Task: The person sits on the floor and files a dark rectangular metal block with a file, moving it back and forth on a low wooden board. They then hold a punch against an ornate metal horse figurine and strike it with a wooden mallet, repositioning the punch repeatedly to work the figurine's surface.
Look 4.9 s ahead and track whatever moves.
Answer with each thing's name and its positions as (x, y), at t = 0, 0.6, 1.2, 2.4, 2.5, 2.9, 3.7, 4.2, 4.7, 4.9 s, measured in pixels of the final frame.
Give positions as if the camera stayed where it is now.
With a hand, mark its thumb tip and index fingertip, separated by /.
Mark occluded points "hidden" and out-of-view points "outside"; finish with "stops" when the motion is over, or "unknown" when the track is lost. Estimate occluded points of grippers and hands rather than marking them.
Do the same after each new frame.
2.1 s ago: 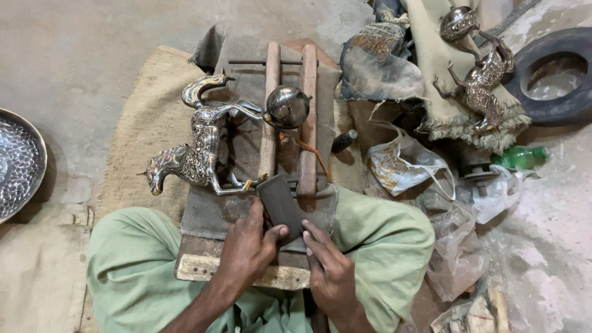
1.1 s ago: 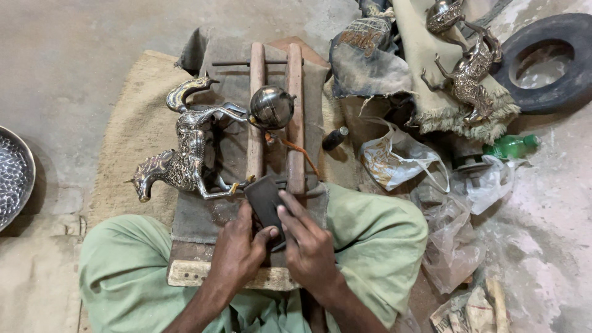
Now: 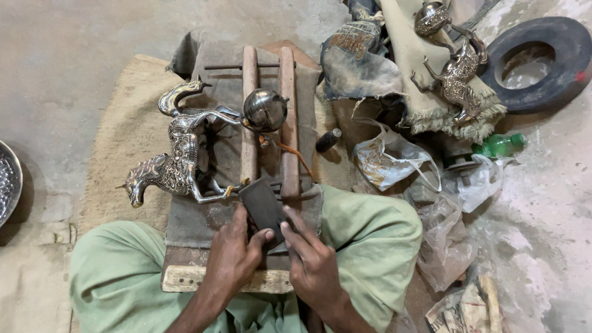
dark rectangular block: (264, 210) (259, 208) (244, 194) (237, 191) (237, 190) (240, 193) (246, 200) (241, 195) (241, 192) (245, 200)
left hand: (268, 231)/(252, 215) (263, 229)/(250, 206) (252, 221)/(239, 197) (247, 219)/(235, 194) (248, 219)/(234, 196) (249, 222)/(236, 202) (254, 224)/(237, 206) (249, 222)/(238, 204) (251, 220)/(236, 199) (252, 221)/(234, 206)
right hand: (288, 236)/(280, 216) (284, 235)/(276, 217) (268, 222)/(261, 202) (264, 213)/(259, 196) (264, 212)/(257, 195) (267, 214)/(259, 195) (272, 224)/(263, 204) (267, 222)/(258, 198) (268, 218)/(257, 195) (271, 226)/(262, 206)

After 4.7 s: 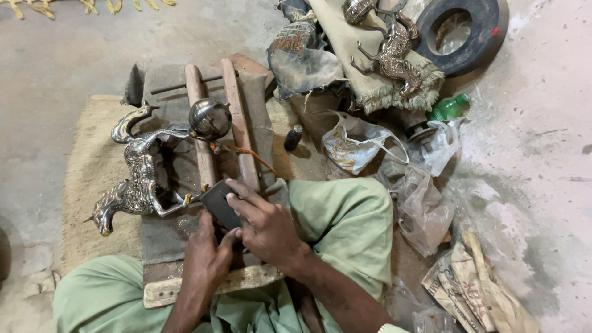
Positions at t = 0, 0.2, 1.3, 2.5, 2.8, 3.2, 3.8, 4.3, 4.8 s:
dark rectangular block: (223, 205) (228, 212) (233, 210) (238, 208) (238, 208) (237, 208) (241, 212) stops
left hand: (238, 230)/(220, 214) (239, 231)/(219, 220) (245, 230)/(228, 213) (250, 231)/(235, 212) (250, 230)/(233, 214) (250, 231)/(231, 216) (251, 232)/(233, 212) (251, 230)/(233, 215) (247, 232)/(231, 218)
right hand: (251, 223)/(236, 204) (257, 231)/(244, 213) (262, 228)/(249, 211) (264, 228)/(252, 212) (266, 228)/(256, 213) (265, 227)/(252, 211) (269, 231)/(257, 215) (271, 234)/(256, 217) (269, 239)/(255, 221)

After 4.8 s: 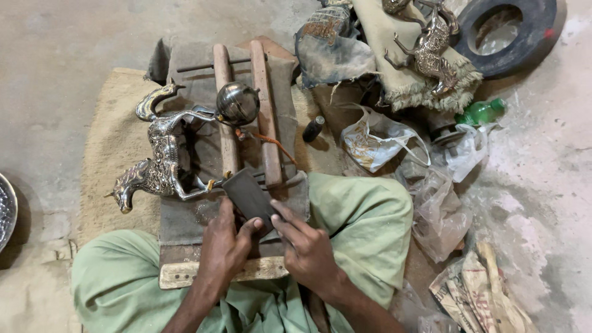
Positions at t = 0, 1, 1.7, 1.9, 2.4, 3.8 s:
dark rectangular block: (251, 201) (242, 193) (255, 197) (257, 196) (258, 196) (263, 200)
small metal punch: hidden hidden (301, 223) (290, 212) (288, 213) hidden
left hand: (258, 220)/(242, 203) (254, 219)/(239, 204) (260, 215)/(243, 195) (261, 215)/(246, 199) (264, 217)/(245, 196) (270, 223)/(257, 207)
right hand: (280, 229)/(268, 210) (271, 217)/(261, 200) (292, 228)/(291, 206) (289, 218)/(287, 204) (291, 224)/(287, 213) (285, 219)/(279, 204)

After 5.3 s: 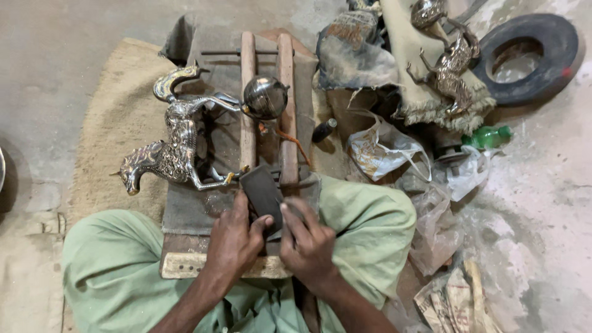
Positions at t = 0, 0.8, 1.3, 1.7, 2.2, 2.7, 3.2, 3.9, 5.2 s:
dark rectangular block: (263, 196) (257, 191) (261, 195) (265, 195) (134, 232) (17, 302) (20, 321) stops
small metal punch: hidden hidden hidden hidden (335, 211) hidden hidden (357, 202) (299, 105)
ornate metal horse figurine: (181, 139) (181, 139) (181, 139) (181, 139) (181, 139) (181, 139) (181, 139) (179, 139) (267, 292)
wooden two-bar clamp: (268, 109) (268, 109) (268, 109) (268, 109) (268, 109) (268, 109) (268, 109) (262, 111) (253, 148)
left hand: (267, 219)/(252, 200) (263, 215)/(249, 199) (266, 214)/(252, 195) (266, 212)/(250, 195) (152, 250)/(137, 232) (63, 289)/(43, 314) (107, 144)/(73, 120) (220, 94)/(211, 90) (231, 226)/(220, 231)
right hand: (285, 218)/(281, 200) (283, 217)/(277, 200) (287, 220)/(279, 201) (284, 214)/(276, 198) (324, 214)/(332, 196) (334, 310)/(337, 307) (341, 310)/(346, 311) (336, 203)/(343, 208) (271, 113)/(293, 106)

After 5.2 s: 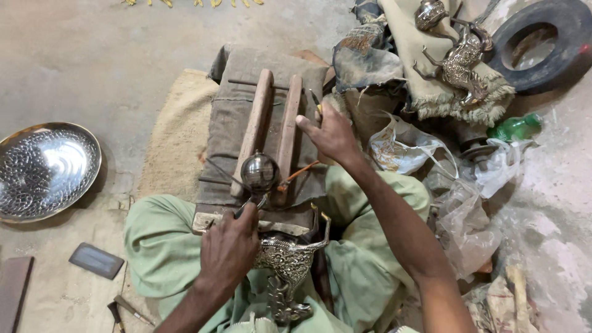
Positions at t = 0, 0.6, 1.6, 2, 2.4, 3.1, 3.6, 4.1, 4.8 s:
small metal punch: (318, 108) (389, 171) (352, 203) (250, 156) (269, 122) (282, 124) (283, 130) (222, 122) (255, 130)
wooden mallet stick: (321, 279) (321, 279) (321, 279) (321, 279) (321, 279) (328, 273) (385, 273) (401, 236) (407, 197)
left hand: (257, 213)/(248, 219) (146, 191)/(128, 197) (265, 234)/(273, 191) (256, 164)/(258, 159) (269, 130)/(264, 128) (279, 131)/(275, 128) (279, 138)/(279, 124) (220, 124)/(224, 117) (257, 155)/(266, 127)
right hand: (292, 116)/(313, 110) (387, 175)/(391, 176) (343, 216)/(337, 201) (369, 184)/(384, 152) (333, 214)/(337, 177) (319, 268)/(321, 256) (386, 267)/(372, 253) (412, 238)/(403, 219) (381, 228)/(389, 214)

